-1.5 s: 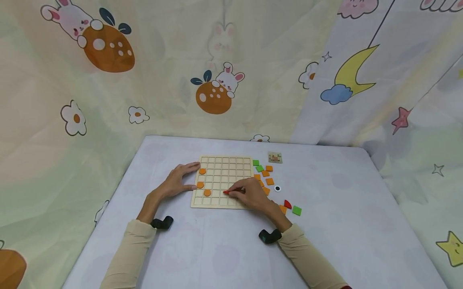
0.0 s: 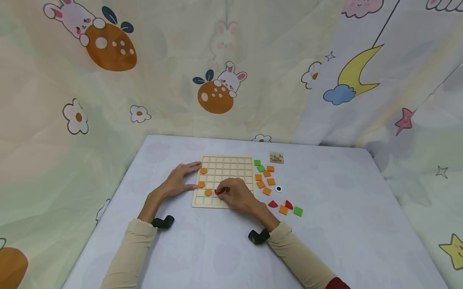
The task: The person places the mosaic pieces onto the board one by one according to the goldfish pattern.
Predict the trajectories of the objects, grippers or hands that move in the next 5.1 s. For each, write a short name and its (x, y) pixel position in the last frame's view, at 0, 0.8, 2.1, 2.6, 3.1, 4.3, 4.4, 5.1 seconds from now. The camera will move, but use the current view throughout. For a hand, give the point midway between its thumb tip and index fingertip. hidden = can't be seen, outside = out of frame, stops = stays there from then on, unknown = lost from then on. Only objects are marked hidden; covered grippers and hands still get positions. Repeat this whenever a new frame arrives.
black and white eye piece: (279, 189) (279, 189) (279, 189) hidden hidden (276, 183) (274, 183) (261, 186)
right hand: (218, 196) (216, 195) (219, 193) (246, 183) (272, 184) (276, 185) (274, 185) (262, 188)

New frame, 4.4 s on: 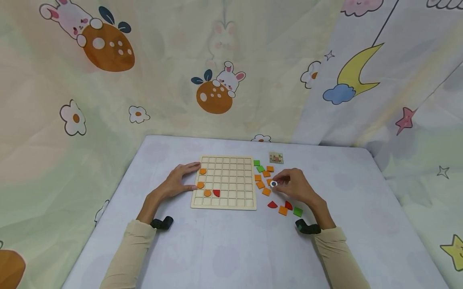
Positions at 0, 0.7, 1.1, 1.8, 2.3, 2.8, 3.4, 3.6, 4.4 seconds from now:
black and white eye piece: (273, 184) (260, 186) (252, 186) (236, 184) (226, 182) (219, 185) stops
right hand: (274, 186) (261, 189) (252, 188) (236, 186) (226, 184) (219, 186) (219, 186) (218, 187) (243, 179)

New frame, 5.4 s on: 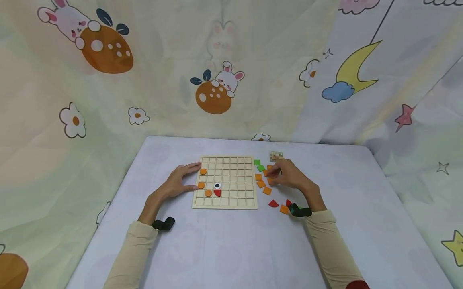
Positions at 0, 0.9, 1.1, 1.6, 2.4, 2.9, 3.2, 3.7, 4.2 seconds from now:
orange square piece: (271, 181) (271, 181) (272, 182) (269, 178) (252, 178) (242, 177) (233, 177) (224, 178) (220, 179)
right hand: (271, 181) (274, 183) (274, 183) (272, 180) (254, 181) (243, 179) (235, 179) (225, 179) (222, 180)

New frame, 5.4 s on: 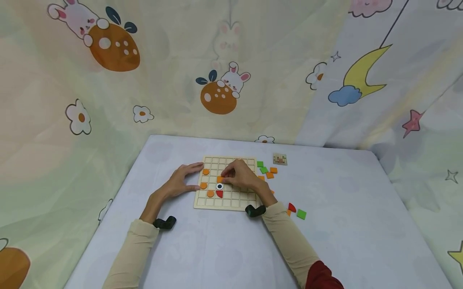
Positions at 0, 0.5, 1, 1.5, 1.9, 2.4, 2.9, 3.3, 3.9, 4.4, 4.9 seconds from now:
red quarter-circle piece: (292, 207) (292, 207) (292, 207) (292, 207) (292, 207) (292, 207) (291, 205) (290, 199) (280, 187) (256, 176) (236, 171)
right hand: (223, 180) (239, 176) (254, 174) (268, 174) (280, 181) (292, 202) (292, 207) (291, 202) (279, 191) (257, 178) (236, 173)

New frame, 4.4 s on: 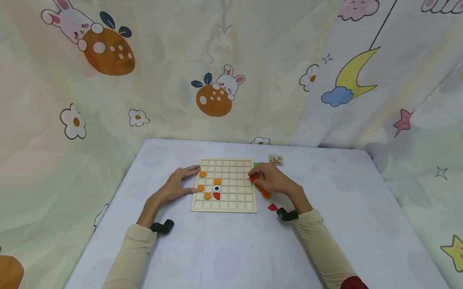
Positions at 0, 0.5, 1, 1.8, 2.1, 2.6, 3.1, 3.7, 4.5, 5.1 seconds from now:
red quarter-circle piece: (252, 177) (233, 172) (222, 173) (218, 173) stops
right hand: (253, 179) (233, 175) (222, 174) (217, 173) (217, 174) (218, 173) (221, 170) (249, 170) (270, 176) (274, 173)

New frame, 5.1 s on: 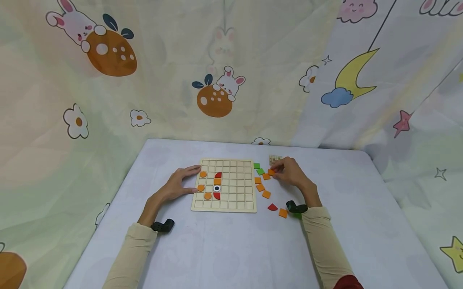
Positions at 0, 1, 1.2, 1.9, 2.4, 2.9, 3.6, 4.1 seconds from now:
orange square piece: (271, 173) (253, 179) (247, 184) (229, 194) (226, 196) stops
right hand: (274, 173) (255, 181) (249, 186) (231, 196) (228, 199) (229, 199) (230, 196) (258, 177)

